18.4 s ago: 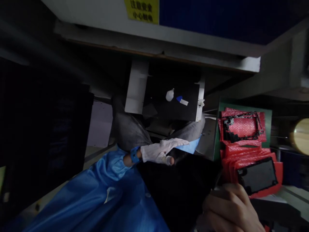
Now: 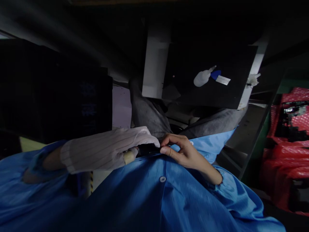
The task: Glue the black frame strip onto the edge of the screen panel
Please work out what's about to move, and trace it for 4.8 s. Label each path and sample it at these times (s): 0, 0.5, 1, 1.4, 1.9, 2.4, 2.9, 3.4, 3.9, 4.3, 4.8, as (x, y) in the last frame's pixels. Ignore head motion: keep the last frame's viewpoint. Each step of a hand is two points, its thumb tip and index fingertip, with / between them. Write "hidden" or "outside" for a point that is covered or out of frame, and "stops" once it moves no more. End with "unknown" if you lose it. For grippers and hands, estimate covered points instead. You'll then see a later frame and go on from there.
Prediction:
black screen panel with frame strip: (147, 151) (147, 149) (142, 147) (138, 145) stops
small white glue bottle: (203, 78) (203, 78) (203, 78) (203, 78) (207, 99) (183, 162) (179, 165) (178, 164) (176, 170) (178, 173) (181, 166)
right hand: (157, 151)/(162, 152) (159, 146)/(162, 150) (169, 127)/(168, 135) (195, 90)/(224, 66) (201, 102)/(201, 90) (179, 164)/(183, 157) (172, 163)/(176, 156) (171, 165)/(175, 158) (171, 167)/(171, 156) (174, 166)/(173, 161) (174, 164)/(177, 162)

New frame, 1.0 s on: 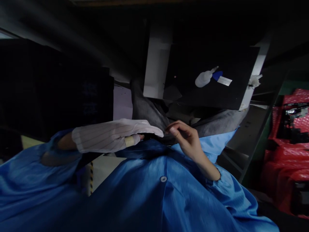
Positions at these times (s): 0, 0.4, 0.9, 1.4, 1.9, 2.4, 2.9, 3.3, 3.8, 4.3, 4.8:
black screen panel with frame strip: (143, 147) (139, 145) (138, 145) stops
small white glue bottle: (204, 79) (204, 79) (209, 99) (185, 163) (180, 166) (179, 165) (177, 171) (179, 174) (182, 167) stops
right hand: (170, 128)/(169, 135) (197, 90)/(226, 67) (203, 103)/(203, 91) (180, 165)/(184, 158) (173, 164)/(177, 157) (172, 166)/(176, 158) (172, 168)/(173, 157) (175, 166)/(174, 161) (175, 164)/(178, 163) (175, 165)/(178, 163) (174, 164)/(178, 165)

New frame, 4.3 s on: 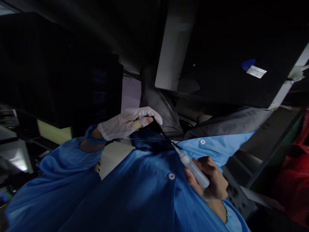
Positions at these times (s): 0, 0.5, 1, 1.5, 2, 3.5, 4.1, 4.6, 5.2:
black screen panel with frame strip: (148, 137) (148, 137) (148, 135) (148, 135) (148, 133) (146, 130) (147, 131) (146, 133) (146, 136)
small white glue bottle: (195, 171) (195, 168) (194, 166) (193, 165) (193, 163) (196, 164) (223, 121) (236, 49) (234, 48)
left hand: (154, 118)/(156, 124) (155, 117)/(158, 121) (154, 115)/(158, 119) (153, 114)/(156, 117) (152, 111)/(154, 114) (148, 104)/(152, 108) (148, 107)/(152, 111) unknown
right hand: (187, 164)/(191, 162) (186, 163)/(191, 165) (186, 163)/(191, 164) (185, 160)/(191, 164) (185, 158)/(190, 161) (190, 160)/(194, 162) (214, 125)/(223, 122) (221, 57)/(239, 45) (187, 95)/(177, 85)

